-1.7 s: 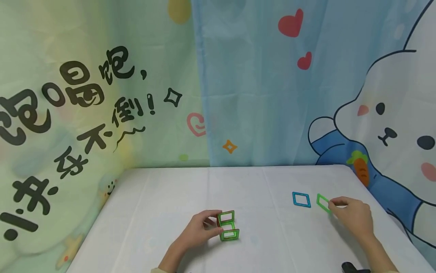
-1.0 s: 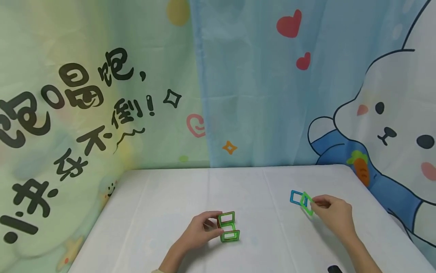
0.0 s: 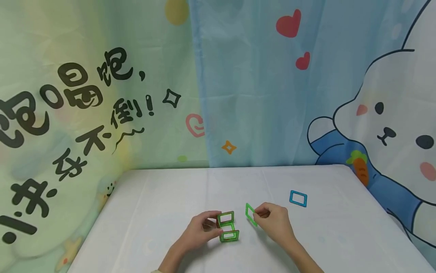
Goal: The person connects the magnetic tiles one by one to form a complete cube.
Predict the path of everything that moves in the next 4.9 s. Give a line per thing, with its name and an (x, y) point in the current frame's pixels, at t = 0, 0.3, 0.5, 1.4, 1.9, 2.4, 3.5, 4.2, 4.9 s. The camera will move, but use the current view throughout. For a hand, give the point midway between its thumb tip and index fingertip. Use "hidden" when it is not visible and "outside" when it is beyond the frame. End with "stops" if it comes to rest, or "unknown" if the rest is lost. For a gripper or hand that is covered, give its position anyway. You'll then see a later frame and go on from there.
green square magnetic tile: (251, 215) (243, 219) (242, 220) (237, 224) stops
left hand: (236, 215) (235, 214) (235, 214) (236, 214) (235, 214) (241, 224) (237, 220) (237, 220) (235, 216)
right hand: (266, 209) (258, 212) (257, 213) (251, 215) (250, 217) (249, 217) (246, 219) (247, 228) (246, 217)

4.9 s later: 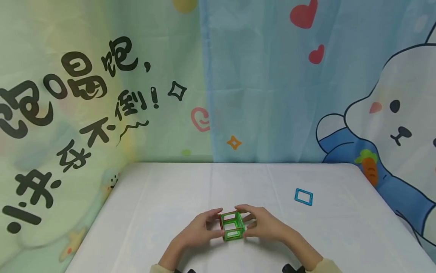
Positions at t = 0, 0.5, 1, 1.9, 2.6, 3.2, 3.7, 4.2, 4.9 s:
blue square magnetic tile: (304, 197) (304, 197) (304, 197) (304, 197) (304, 196) (303, 196) (303, 196) (299, 197) (290, 198)
right hand: (250, 215) (249, 216) (248, 216) (303, 190) (317, 194) (317, 194) (315, 193) (312, 195) (304, 195)

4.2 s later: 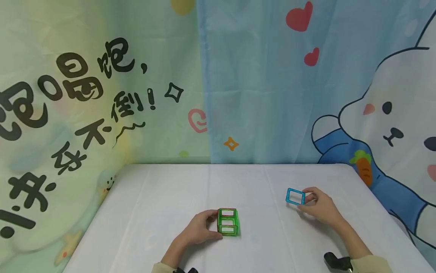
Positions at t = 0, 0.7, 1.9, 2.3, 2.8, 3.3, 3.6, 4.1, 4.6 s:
blue square magnetic tile: (296, 197) (287, 198) (268, 207) (257, 209) (247, 210) (240, 213) (237, 215) (234, 216) hidden
right hand: (308, 195) (300, 195) (283, 204) (273, 206) (263, 207) (256, 209) (254, 210) (251, 210) unknown

